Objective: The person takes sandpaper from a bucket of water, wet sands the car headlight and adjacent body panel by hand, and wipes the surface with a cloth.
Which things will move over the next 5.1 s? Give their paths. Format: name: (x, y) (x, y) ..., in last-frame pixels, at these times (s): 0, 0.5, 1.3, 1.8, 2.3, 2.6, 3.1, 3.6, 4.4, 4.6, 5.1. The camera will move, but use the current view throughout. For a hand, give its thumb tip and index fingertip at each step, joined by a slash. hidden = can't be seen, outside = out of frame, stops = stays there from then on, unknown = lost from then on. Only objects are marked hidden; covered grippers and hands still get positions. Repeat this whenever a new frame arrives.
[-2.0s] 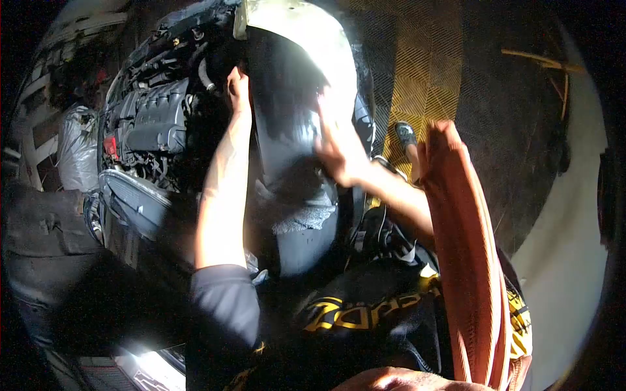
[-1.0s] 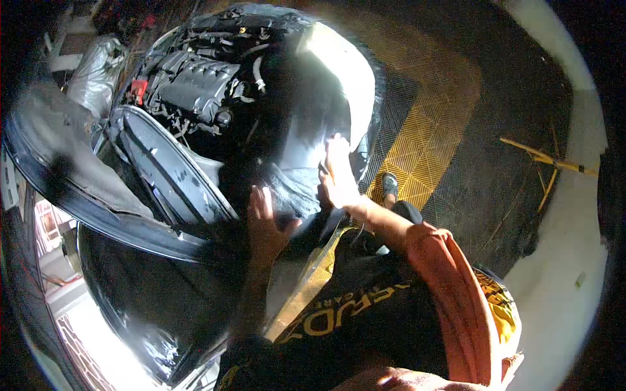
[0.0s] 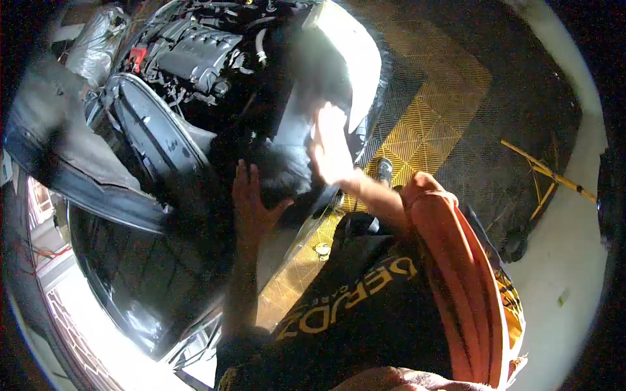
dark grey cloth: (284, 171) (270, 176) (256, 167) (257, 168) (260, 166) (262, 201) (263, 206) (268, 207) (264, 212) (270, 218) (265, 214)
left hand: (292, 201)/(254, 163) (273, 175)/(260, 165) (275, 198)/(263, 179) (264, 186)/(254, 180) (258, 168)/(241, 162) (269, 236)/(258, 219) (271, 240)/(259, 224) (269, 241)/(259, 222) (262, 240)/(259, 223) stops
right hand: (315, 144)/(324, 112) (307, 148)/(307, 115) (287, 133)/(292, 105) (279, 184)/(276, 155) (283, 138)/(286, 108) (283, 151)/(284, 121) (289, 138)/(293, 109) (289, 130)/(294, 102) (288, 128)/(289, 100) (282, 163)/(284, 130) (300, 121)/(298, 93)

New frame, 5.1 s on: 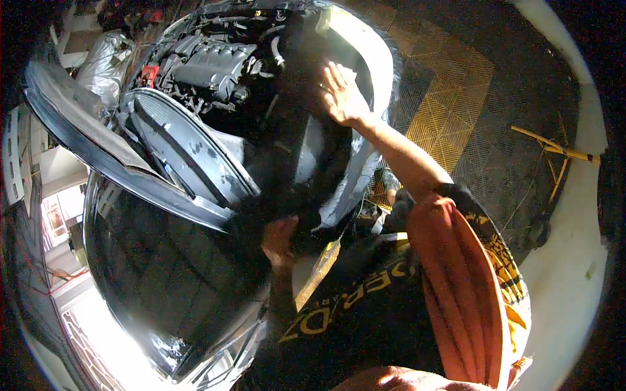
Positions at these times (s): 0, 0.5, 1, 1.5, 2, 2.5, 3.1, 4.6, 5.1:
dark grey cloth: (299, 209) (305, 205) (303, 204) (305, 203) (306, 208) (300, 210) (284, 234) (232, 244) (233, 243)
sandpaper on yellow sanding block: hidden hidden hidden hidden hidden (342, 76) hidden (338, 133) (317, 183)
left hand: (295, 233)/(294, 217) (302, 236)/(293, 215) (310, 239)/(295, 218) (307, 235)/(296, 217) (300, 231)/(294, 217) (301, 232)/(293, 217) (287, 263)/(283, 253) (235, 236)/(222, 233) (235, 235)/(221, 231)
right hand: (327, 113)/(323, 85) (321, 159)/(317, 126) (328, 115)/(329, 93) (337, 120)/(335, 93) (320, 150)/(321, 116) (316, 113)/(318, 81) (313, 178)/(306, 144) (307, 153)/(310, 127) (298, 196)/(296, 170)

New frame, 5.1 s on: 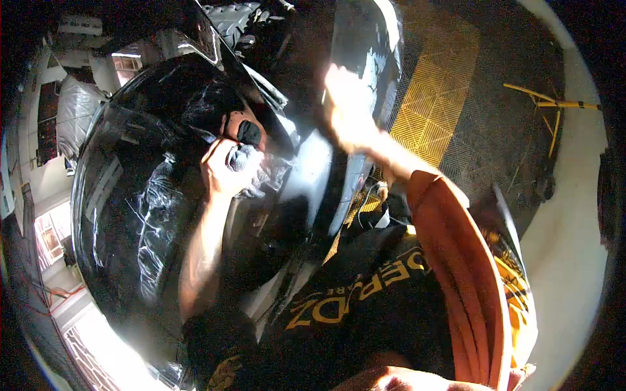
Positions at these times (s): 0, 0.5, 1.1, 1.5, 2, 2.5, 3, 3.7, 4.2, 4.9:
dark grey cloth: (254, 166) (250, 167) (300, 194) (305, 191) (306, 186) (305, 187) (311, 185) (266, 172) (251, 152) (251, 148)
sandpaper on yellow sanding block: (352, 88) (345, 108) (354, 98) (355, 88) (356, 77) (360, 63) (353, 127) (330, 139) (337, 127) (319, 160)
left hand: (257, 154)/(238, 150) (257, 152)/(240, 151) (292, 202)/(294, 175) (306, 208)/(306, 179) (304, 200)/(302, 186) (308, 196)/(305, 183) (309, 195)/(309, 180) (256, 161)/(243, 151) (244, 139)/(225, 132) (246, 136)/(228, 128)
right hand: (330, 107)/(328, 75) (331, 129)/(329, 97) (334, 131)/(339, 100) (336, 136)/(335, 102) (331, 97)/(334, 67) (331, 86)/(335, 54) (343, 127)/(341, 103) (326, 157)/(320, 122) (316, 151)/(320, 124) (306, 185)/(303, 153)

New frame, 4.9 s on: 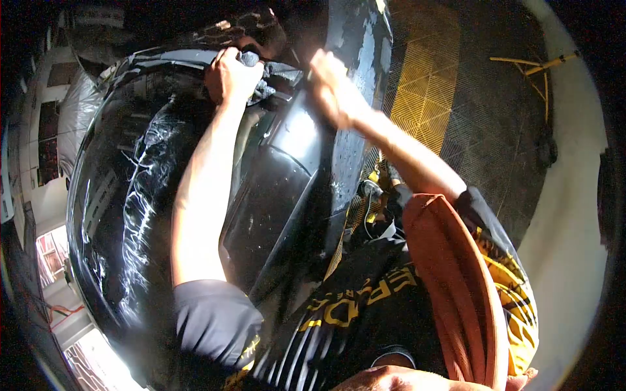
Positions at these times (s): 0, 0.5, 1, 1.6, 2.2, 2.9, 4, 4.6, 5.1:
dark grey cloth: (260, 76) (257, 75) (256, 76) (251, 65) (254, 66) (273, 134) (257, 81) stops
sandpaper on yellow sanding block: (330, 70) (331, 72) (328, 72) (307, 110) (301, 129) (323, 135) (329, 105) (344, 91) (320, 140)
left hand: (256, 63)/(239, 57) (257, 61)/(237, 59) (257, 63)/(238, 61) (258, 62)/(239, 59) (258, 60)/(240, 56) (286, 134)/(280, 113) (262, 74)/(257, 63) (263, 74)/(256, 63) (264, 69)/(256, 60)
right hand: (318, 100)/(314, 65) (325, 94)/(319, 61) (321, 105)/(313, 70) (308, 148)/(292, 110) (299, 159)/(283, 121) (316, 155)/(315, 115) (309, 145)/(309, 103) (316, 125)/(327, 90) (314, 163)/(312, 122)

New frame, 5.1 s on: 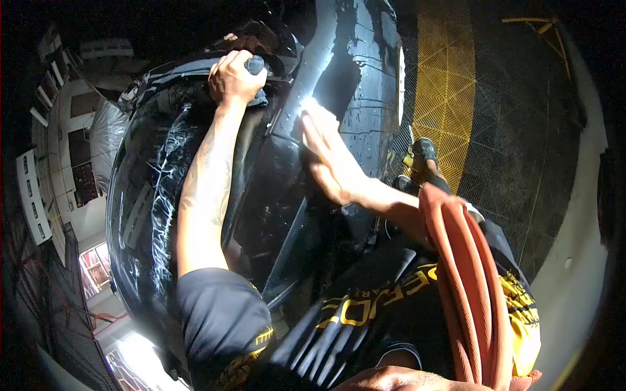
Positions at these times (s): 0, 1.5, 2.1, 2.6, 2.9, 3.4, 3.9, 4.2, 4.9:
dark grey cloth: (255, 73) (258, 69) (258, 68) (258, 69) (257, 68) (257, 70) (257, 69) (255, 67) (294, 118)
sandpaper on yellow sanding block: (322, 121) (294, 123) (301, 115) (292, 136) (317, 82) (324, 61) (327, 113) (325, 121) (347, 116)
left hand: (260, 64)/(250, 57) (262, 63)/(251, 56) (261, 65)/(251, 57) (261, 64)/(251, 56) (261, 64)/(251, 58) (261, 64)/(251, 58) (261, 61)/(250, 55) (261, 63)/(251, 55) (298, 118)/(297, 94)
right hand: (320, 145)/(309, 104) (317, 150)/(280, 128) (320, 143)/(285, 117) (315, 155)/(279, 132) (324, 105)/(300, 77) (324, 73)/(308, 49) (324, 126)/(315, 86) (328, 145)/(320, 107) (332, 137)/(335, 101)

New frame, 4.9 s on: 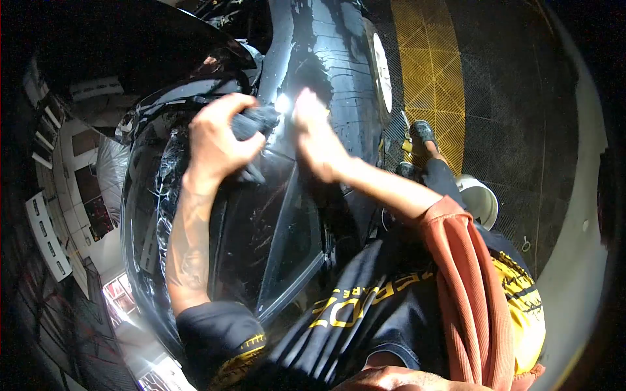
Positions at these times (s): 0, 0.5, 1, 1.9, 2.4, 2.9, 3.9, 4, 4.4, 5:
dark grey cloth: (254, 127) (257, 118) (243, 104) (230, 92) (233, 87) stops
sandpaper on yellow sanding block: (315, 113) (303, 139) (299, 143) (301, 115) (287, 144) (306, 83) (300, 48) (299, 78) (304, 48) (300, 88)
left hand: (258, 127)/(253, 105) (257, 107)/(247, 103) (241, 92)/(232, 93) (230, 88)/(219, 85) (235, 90)/(225, 83) (235, 90)/(227, 82) (237, 81)/(229, 79) stops
right hand: (304, 137)/(299, 102) (297, 154)/(288, 118) (297, 150)/(285, 122) (298, 134)/(289, 105) (293, 142)/(275, 116) (301, 114)/(289, 80) (292, 74)/(283, 49) (295, 91)/(280, 63) (292, 64)/(288, 38) (297, 92)/(285, 78)

